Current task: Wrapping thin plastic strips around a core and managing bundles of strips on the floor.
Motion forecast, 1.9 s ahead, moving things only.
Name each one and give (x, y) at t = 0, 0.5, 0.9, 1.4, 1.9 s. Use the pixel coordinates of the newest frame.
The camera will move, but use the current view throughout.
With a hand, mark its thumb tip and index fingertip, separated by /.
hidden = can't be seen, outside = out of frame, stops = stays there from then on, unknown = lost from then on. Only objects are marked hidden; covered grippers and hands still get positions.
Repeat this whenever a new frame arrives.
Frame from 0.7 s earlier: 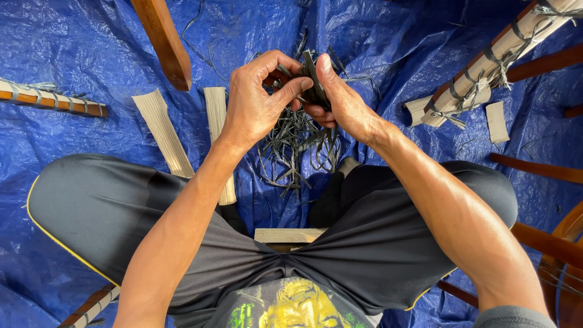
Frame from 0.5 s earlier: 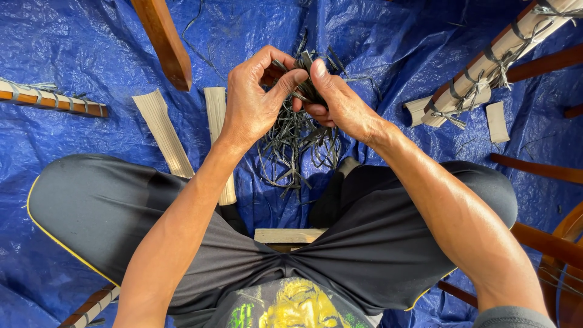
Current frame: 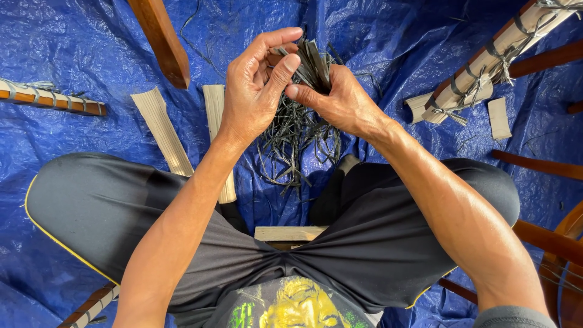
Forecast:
bundle of dark plastic strips: (315, 73) (329, 59) (331, 55) (345, 49) (344, 52)
thin gray plastic strip: hidden hidden hidden (268, 49) (308, 59)
left hand: (296, 62)/(298, 36) (268, 128)/(267, 128) (263, 130)/(264, 126) (270, 70)/(262, 53) (301, 91)/(299, 73)
right hand: (290, 92)/(301, 95) (303, 73)/(323, 86) (306, 69)/(333, 85) (328, 50)/(332, 86) (331, 51)/(309, 63)

